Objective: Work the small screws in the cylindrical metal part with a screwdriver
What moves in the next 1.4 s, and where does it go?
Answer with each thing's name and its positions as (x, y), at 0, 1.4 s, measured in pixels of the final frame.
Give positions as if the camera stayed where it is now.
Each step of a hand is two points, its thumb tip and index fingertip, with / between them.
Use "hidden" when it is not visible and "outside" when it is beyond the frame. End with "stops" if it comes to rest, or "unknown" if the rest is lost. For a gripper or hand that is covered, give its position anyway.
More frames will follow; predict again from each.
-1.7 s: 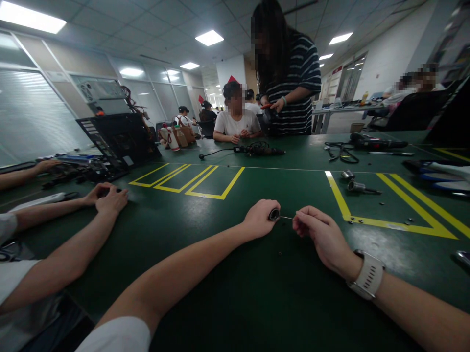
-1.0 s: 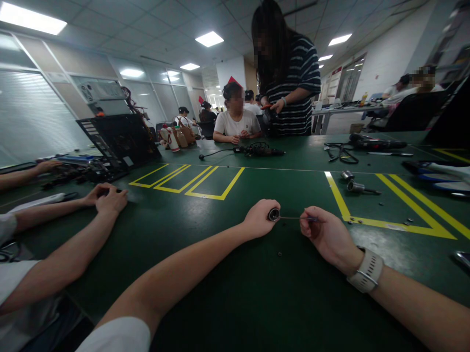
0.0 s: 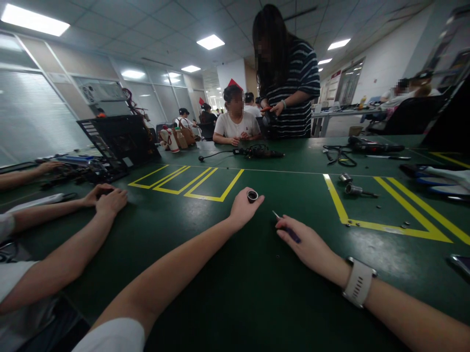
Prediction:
cylindrical metal part: (253, 197) (281, 246)
purple-handled screwdriver: (288, 229) (342, 273)
left hand: (263, 198)/(257, 198) (283, 252)/(285, 234)
right hand: (281, 233)/(277, 231) (322, 273)/(321, 288)

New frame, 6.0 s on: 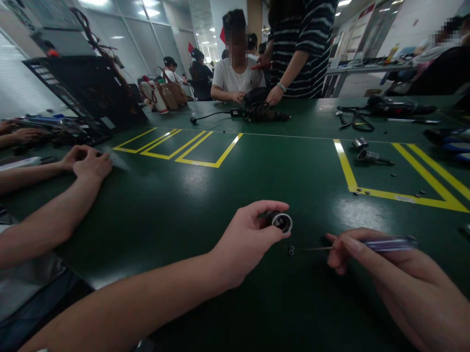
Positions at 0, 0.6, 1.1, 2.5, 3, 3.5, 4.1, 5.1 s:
cylindrical metal part: (281, 224) (284, 223) (290, 227) (296, 247) (295, 246) (281, 227) (286, 225) (296, 242)
purple-handled screwdriver: hidden (354, 255) (379, 240) hidden hidden hidden (356, 266) (356, 302)
left hand: (291, 234)/(288, 211) (294, 234)/(286, 210) (296, 237)/(292, 213) (297, 247)/(305, 234) (295, 245)/(304, 236) (286, 227)/(291, 216) (292, 230)/(291, 210) (301, 244)/(303, 228)

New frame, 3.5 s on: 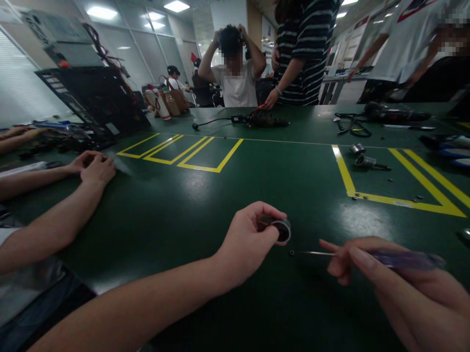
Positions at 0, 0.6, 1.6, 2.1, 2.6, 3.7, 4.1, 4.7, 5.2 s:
cylindrical metal part: (280, 231) (285, 229) (295, 246) (293, 247) (294, 247) (273, 167) (274, 175) stops
purple-handled screwdriver: hidden (353, 270) (353, 305) (346, 312) (345, 312) (333, 161) (313, 183) (313, 183) (308, 190)
left hand: (285, 231)/(289, 221) (291, 234)/(290, 215) (300, 248)/(302, 232) (294, 246)/(299, 234) (296, 246)/(299, 234) (287, 177)/(277, 164) (291, 183)/(282, 177) (287, 182)/(280, 182) (285, 181)/(278, 181)

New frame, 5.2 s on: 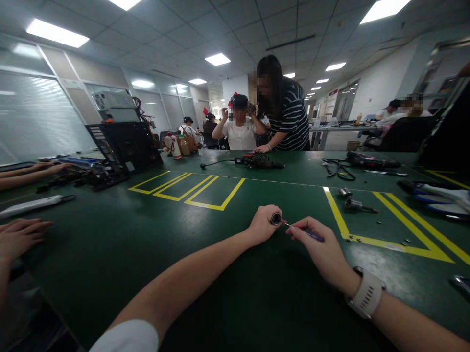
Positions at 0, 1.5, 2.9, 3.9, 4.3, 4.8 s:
purple-handled screwdriver: (305, 232) (303, 229) (307, 230) (304, 229) (306, 230) (297, 225)
right hand: (291, 228)/(291, 232) (296, 225)/(296, 229) (293, 226)/(294, 229) (299, 222)/(300, 225) (294, 225)/(293, 225) (298, 221)/(298, 223)

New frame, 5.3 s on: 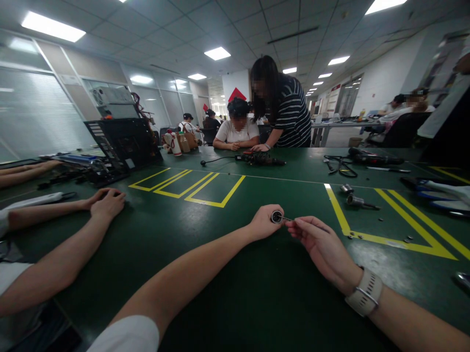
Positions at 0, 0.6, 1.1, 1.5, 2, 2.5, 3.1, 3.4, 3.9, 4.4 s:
purple-handled screwdriver: (297, 222) (307, 227) (307, 225) (304, 227) (308, 223) (310, 224) (307, 226) (306, 226) (307, 224) (307, 222)
left hand: (285, 223)/(282, 221) (287, 221)/(281, 218) (290, 225)/(283, 217) (288, 226)/(284, 220) (288, 225)/(283, 219) (288, 225)/(283, 219) (278, 223)/(282, 222) (279, 220)/(281, 222) (278, 217)/(279, 219) (273, 217)/(276, 217)
right hand: (296, 219)/(296, 220) (295, 221)/(295, 223) (293, 223)/(294, 229) (292, 226)/(293, 231) (295, 220)/(296, 224) (295, 221)/(297, 225) (293, 224)/(293, 228) (291, 224)/(292, 227) (293, 223)/(293, 223) (295, 220)/(295, 220)

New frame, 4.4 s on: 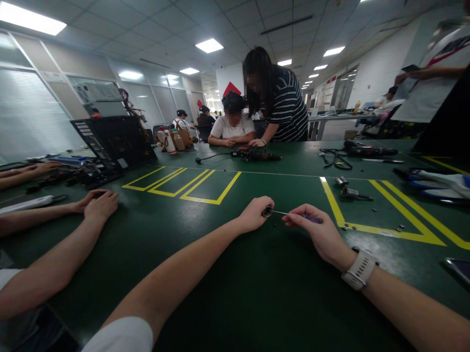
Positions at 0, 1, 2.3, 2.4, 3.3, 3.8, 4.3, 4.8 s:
purple-handled screwdriver: (301, 216) (304, 217) (312, 219) (313, 220) (307, 222) (302, 223) (306, 223) (303, 216)
left hand: (269, 213)/(272, 212) (271, 214)/(275, 216) (276, 224)/(278, 219) (276, 223)/(278, 219) (276, 219)/(277, 215) (271, 217)/(275, 216) (269, 217)/(274, 215) (280, 229)/(275, 216)
right hand: (289, 215)/(289, 215) (291, 215)/(293, 218) (299, 216)/(301, 220) (300, 216)/(303, 221) (293, 219)/(294, 222) (289, 220)/(289, 225) (294, 220)/(295, 225) (291, 213)/(289, 213)

